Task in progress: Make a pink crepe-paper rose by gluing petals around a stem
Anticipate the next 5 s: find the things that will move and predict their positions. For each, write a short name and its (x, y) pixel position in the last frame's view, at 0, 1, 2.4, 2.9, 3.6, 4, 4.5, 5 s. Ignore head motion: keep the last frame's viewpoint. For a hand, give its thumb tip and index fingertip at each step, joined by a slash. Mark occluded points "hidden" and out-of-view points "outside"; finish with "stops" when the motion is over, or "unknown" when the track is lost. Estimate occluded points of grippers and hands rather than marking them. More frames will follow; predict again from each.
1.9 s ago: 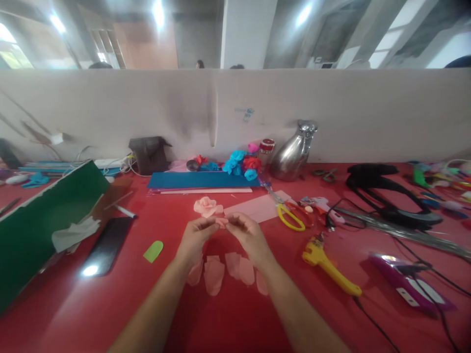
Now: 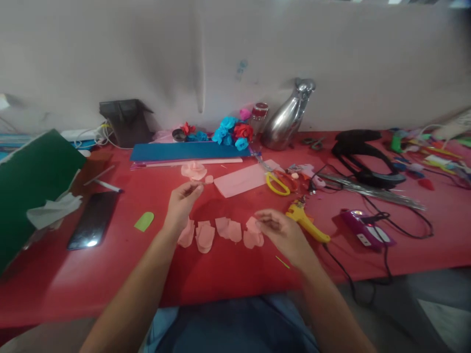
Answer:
pink crepe-paper rose on stem: (194, 172) (192, 171) (193, 171) (227, 196) (201, 179) (197, 179) (191, 174) (196, 175)
pink crepe-paper petal: hidden (255, 236) (236, 226) (231, 217) (215, 203) (213, 201) (210, 199) (214, 200)
left hand: (204, 186)/(206, 187) (203, 187)/(204, 187) (204, 188)/(205, 189) (231, 215)/(225, 217) (214, 201)/(215, 200) (212, 198)/(212, 197) (212, 193)/(212, 193) (214, 196)/(212, 192)
right hand: (256, 222)/(254, 215) (260, 236)/(255, 234) (243, 232)/(239, 234) (241, 219)/(237, 220) (232, 247)/(225, 238) (221, 242)/(218, 243) (218, 197)/(216, 201) (223, 196)/(220, 197)

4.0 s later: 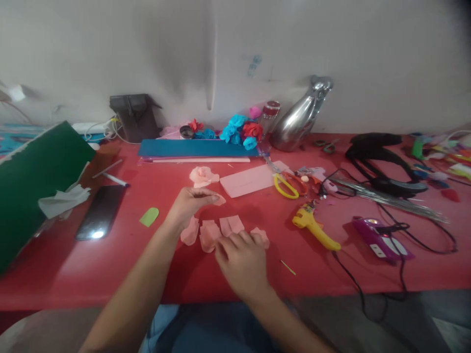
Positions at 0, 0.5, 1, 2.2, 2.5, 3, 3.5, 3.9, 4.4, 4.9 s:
pink crepe-paper rose on stem: (203, 176) (197, 171) (202, 172) (205, 172) (206, 174) (219, 224) (215, 172) (217, 179) (214, 175) (221, 179)
pink crepe-paper petal: (219, 200) (216, 197) (220, 199) (220, 198) (216, 201) (239, 194) (234, 191) (229, 197) (214, 196) (224, 191)
left hand: (218, 197)/(217, 196) (218, 192)/(218, 192) (220, 195)/(218, 190) (220, 198)/(217, 194) (218, 197)/(217, 197) (210, 236)/(211, 232) (215, 187)/(220, 191) (218, 189)/(221, 197) (221, 191)/(221, 197) (225, 192)/(228, 200)
right hand: (225, 242)/(221, 242) (224, 196)/(222, 199) (229, 195)/(226, 196) (227, 199)/(223, 199) (225, 199)/(221, 200) (243, 187)/(244, 187) (234, 190)/(234, 190) (231, 196)/(233, 196) (220, 193)/(220, 197) (229, 187)/(230, 191)

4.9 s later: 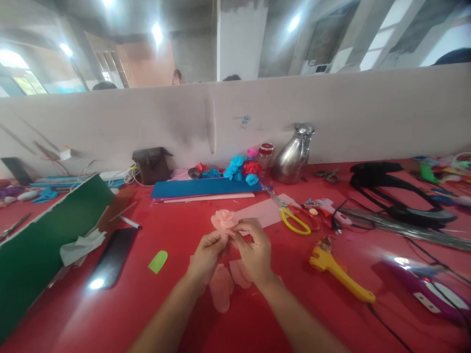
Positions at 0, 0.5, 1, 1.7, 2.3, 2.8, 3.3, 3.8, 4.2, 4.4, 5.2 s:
pink crepe-paper rose on stem: (224, 221) (230, 229) (230, 230) (230, 231) (219, 215) (221, 217) (221, 218) (224, 224) (228, 235) (224, 236) (217, 229)
yellow hot glue gun: (337, 271) (337, 271) (337, 271) (337, 271) (337, 271) (337, 271) (326, 260) (281, 263) (295, 266) (297, 268) (297, 273)
pink crepe-paper petal: (227, 233) (232, 239) (231, 243) (233, 244) (232, 233) (232, 239) stops
left hand: (229, 234)/(232, 242) (233, 243)/(233, 253) (235, 245)/(230, 257) (236, 245)/(231, 255) (224, 230)/(225, 224) (221, 230)/(219, 228) (222, 231)/(220, 233) (222, 231)/(221, 232) (224, 237)/(226, 237) (224, 239)/(224, 239) (224, 236)/(220, 230)
right hand: (232, 228)/(233, 233) (238, 234)/(237, 237) (240, 235)/(239, 239) (240, 234)/(240, 238) (239, 226)/(240, 232) (283, 247)/(281, 250) (331, 268)/(329, 252) (276, 264)/(271, 252) (283, 263)/(283, 250) (284, 265)/(282, 253) (283, 271)/(282, 255)

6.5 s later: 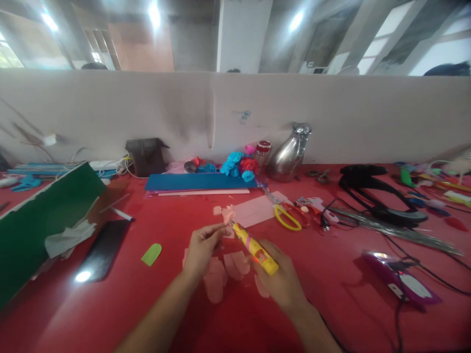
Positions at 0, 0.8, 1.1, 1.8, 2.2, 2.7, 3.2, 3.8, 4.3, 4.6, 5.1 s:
pink crepe-paper rose on stem: (228, 215) (222, 211) (217, 218) (205, 201) (207, 202) (215, 206) (218, 208) (217, 211) (218, 220) stops
yellow hot glue gun: (255, 249) (279, 247) (301, 248) (313, 257) stops
pink crepe-paper petal: (229, 233) (229, 233) (229, 233) (224, 232) (219, 228) (212, 219) (218, 218) (221, 218) hidden hidden hidden
left hand: (226, 229)/(228, 225) (221, 225)/(221, 222) (218, 226)/(216, 226) (206, 216)/(205, 213) (209, 217)/(207, 214) (214, 222)/(212, 219) (219, 224)/(218, 220) (221, 226)/(220, 220) (222, 229)/(220, 225) stops
right hand: (256, 256)/(255, 259) (276, 251)/(274, 247) (306, 253)/(302, 246) (226, 228)/(228, 226) (221, 228)/(222, 230) (218, 218)/(221, 220) (221, 216)/(224, 218) (222, 217)/(226, 220) (222, 223)/(228, 225) (223, 223)/(226, 225) (224, 224)/(220, 219)

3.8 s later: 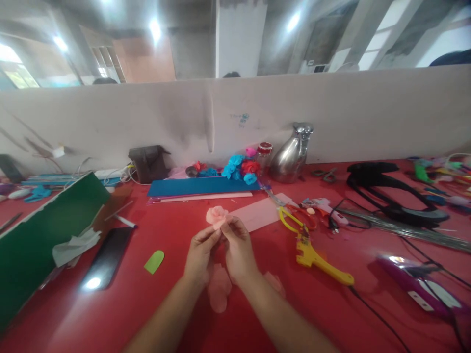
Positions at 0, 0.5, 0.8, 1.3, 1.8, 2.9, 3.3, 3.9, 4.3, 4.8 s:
pink crepe-paper rose on stem: (217, 217) (218, 226) (219, 225) (216, 225) (212, 226) (213, 218) (213, 225) (215, 217) (214, 216) (220, 216)
right hand: (222, 223)/(227, 225) (222, 229)/(229, 230) (223, 229)/(226, 230) (223, 230)/(219, 225) (219, 235)/(215, 225) (223, 228)/(220, 227) (226, 227)/(220, 221) (228, 228)/(221, 226) (224, 229)/(222, 223) (223, 227)/(221, 226)

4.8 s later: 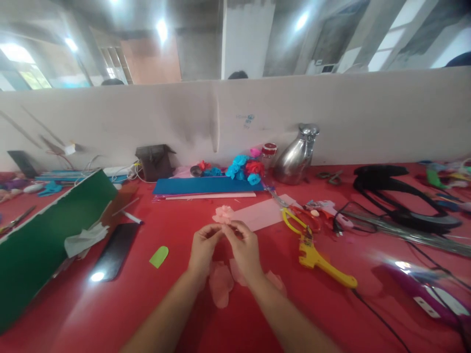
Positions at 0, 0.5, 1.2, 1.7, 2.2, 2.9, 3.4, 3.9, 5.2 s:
pink crepe-paper rose on stem: (224, 215) (223, 216) (220, 226) (220, 227) (228, 219) (228, 225) (228, 226) (224, 224) (220, 213)
yellow hot glue gun: (324, 265) (324, 265) (324, 265) (324, 265) (324, 265) (324, 265) (324, 265) (324, 265) (316, 259)
right hand: (226, 225)/(225, 225) (224, 226)/(222, 227) (228, 234)/(223, 233) (228, 234)/(223, 231) (229, 229)/(227, 232) (246, 217)/(238, 221) (238, 222)/(235, 227) (239, 222)/(236, 228) (333, 274)/(328, 255)

